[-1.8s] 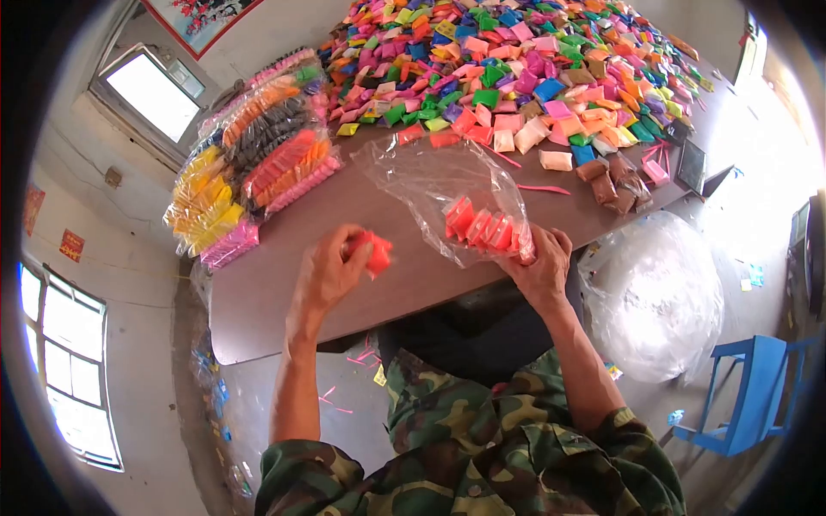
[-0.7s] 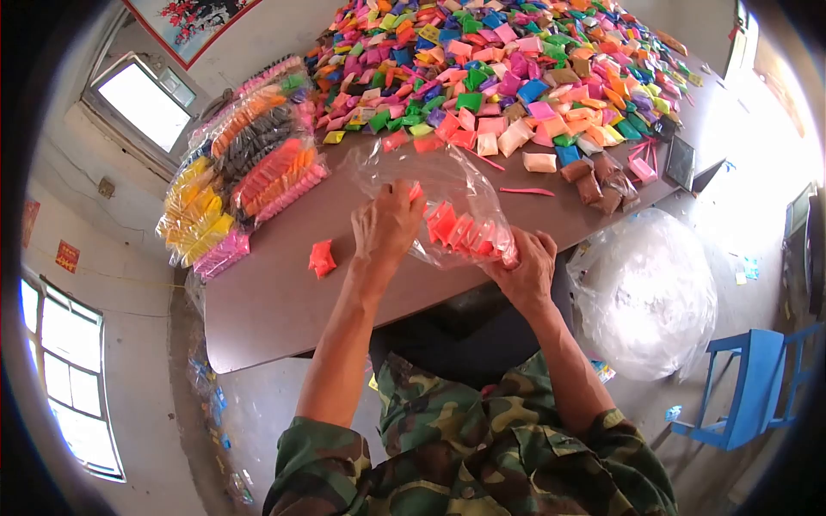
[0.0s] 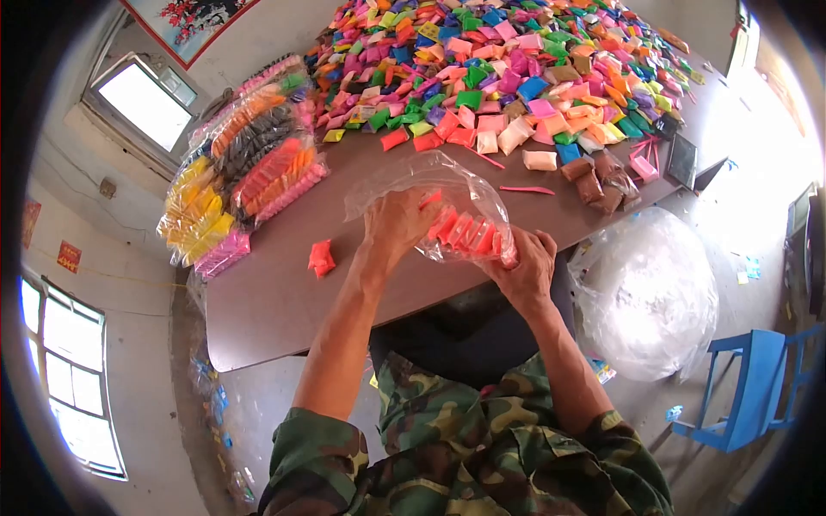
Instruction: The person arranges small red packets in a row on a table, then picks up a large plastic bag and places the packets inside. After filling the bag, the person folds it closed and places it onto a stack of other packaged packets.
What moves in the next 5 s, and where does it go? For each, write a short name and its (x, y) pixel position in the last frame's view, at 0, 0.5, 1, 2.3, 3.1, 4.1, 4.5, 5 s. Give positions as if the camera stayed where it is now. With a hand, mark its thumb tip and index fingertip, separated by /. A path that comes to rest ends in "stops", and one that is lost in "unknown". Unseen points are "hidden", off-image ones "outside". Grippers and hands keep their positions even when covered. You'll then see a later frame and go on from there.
small red packet: (321, 258) (321, 258) (321, 258) (333, 273) (356, 237) (407, 196) stops
left hand: (440, 205)/(428, 192) (430, 203)/(413, 207) (411, 214)/(402, 209) (337, 260)/(323, 266) (365, 249)/(354, 222) (412, 204)/(395, 190) (419, 204)/(399, 191) (419, 206)/(400, 202)

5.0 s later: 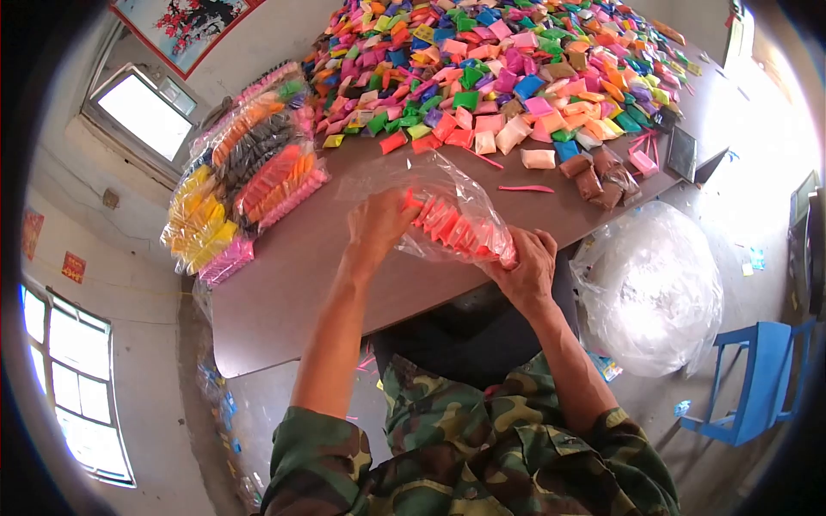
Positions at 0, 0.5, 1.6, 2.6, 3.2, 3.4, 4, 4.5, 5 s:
clear plastic bag of red packets: (441, 217) (444, 216) (450, 204) (417, 223) (420, 235) (420, 235) (412, 232) (415, 237) (415, 240)
left hand: (419, 208)/(400, 205) (408, 209)/(398, 206) (408, 235)/(386, 198) (367, 231)/(365, 247) (367, 246)/(365, 248) (366, 244)/(365, 248) (386, 293)/(363, 256) (401, 292)/(383, 244) (408, 287)/(389, 249)
right hand: (479, 258)/(501, 230) (478, 257)/(500, 229) (510, 214)/(509, 200) (475, 200)/(475, 199) (479, 213)/(479, 211) (479, 212)/(479, 210) (467, 261)/(454, 232) (462, 272)/(438, 225) (458, 265)/(435, 224)

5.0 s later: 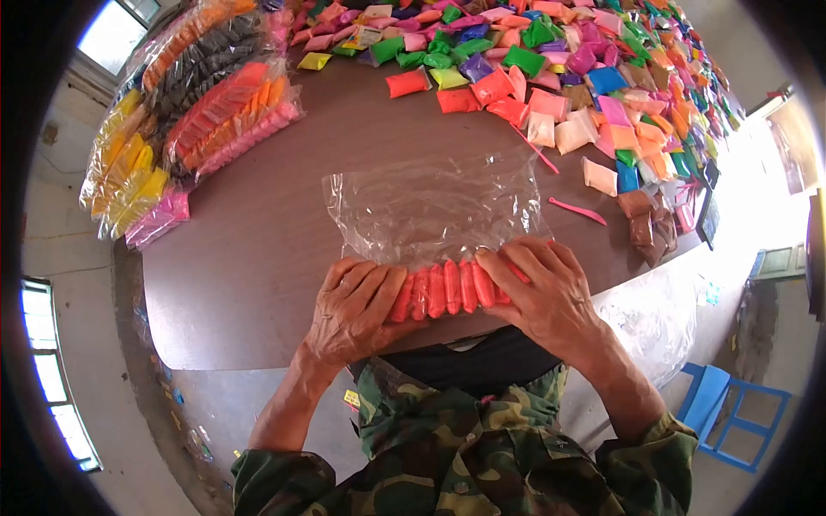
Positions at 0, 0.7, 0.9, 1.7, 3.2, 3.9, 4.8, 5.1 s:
clear plastic bag of red packets: (443, 262) (443, 268) (444, 274) (446, 256) (444, 234) (449, 233) (426, 209) (430, 223)
left hand: (421, 320)/(403, 270) (425, 327)/(415, 273) (425, 317)/(414, 269) (408, 237)/(392, 245) (355, 213)/(341, 219) (396, 273)/(389, 222) (389, 202)/(362, 226) (381, 218)/(374, 246)
right hand: (495, 307)/(484, 255) (480, 323)/(479, 265) (473, 320)/(479, 270) (460, 251)/(499, 241) (525, 201)/(534, 202) (520, 200)/(530, 184) (511, 218)/(520, 202) (450, 240)/(450, 219)

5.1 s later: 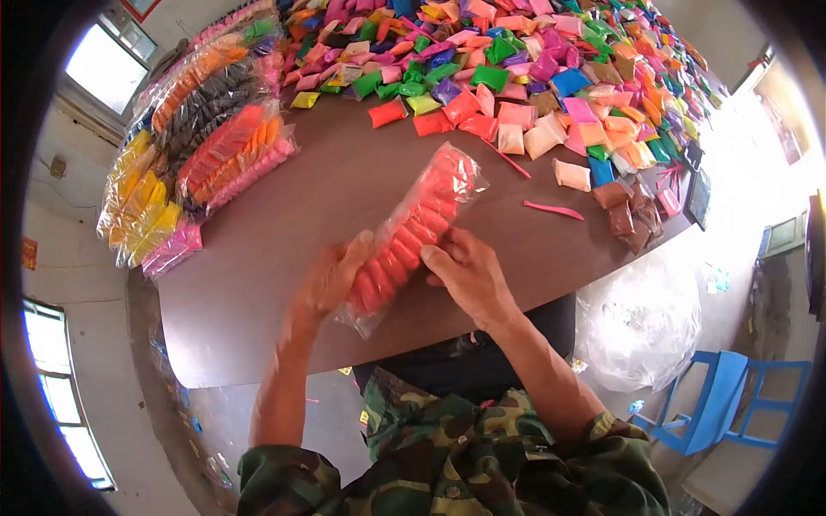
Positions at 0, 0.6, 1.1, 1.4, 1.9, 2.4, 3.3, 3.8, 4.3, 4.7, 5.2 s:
clear plastic bag of red packets: (410, 235) (403, 260) (418, 285) (416, 297) (434, 310) (419, 306) (314, 211) (205, 144) (211, 138) (197, 137) (199, 138)
left hand: (365, 233)/(365, 260) (391, 303)/(393, 299) (428, 314)/(405, 252) (397, 318)/(375, 263) (391, 328)/(373, 279) (331, 302)/(335, 265) (230, 241)/(244, 227) (155, 188)/(168, 183) (161, 178)/(164, 185) (190, 176)/(165, 156) (198, 175)/(177, 154)
right hand: (426, 247)/(429, 230) (411, 263)/(411, 228) (437, 299)/(420, 265) (441, 318)/(418, 282) (495, 346)/(483, 289) (491, 313)/(480, 287) (401, 147)/(389, 159) (237, 72)/(248, 83) (246, 87)/(259, 85) (248, 71)/(260, 82) (224, 91)/(241, 93)

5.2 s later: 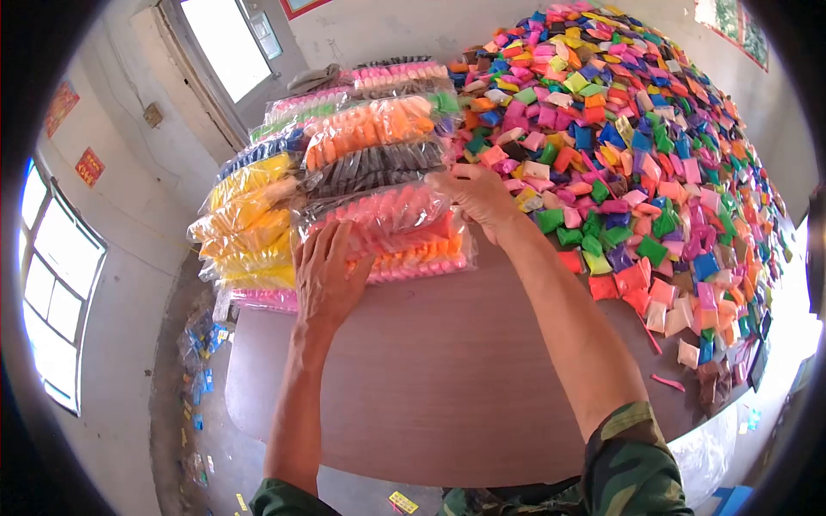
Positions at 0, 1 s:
clear plastic bag of red packets: (381, 217) (374, 268)
left hand: (365, 257)/(346, 221) (329, 291)/(314, 252)
right hand: (430, 180)/(440, 186) (442, 255)/(428, 243)

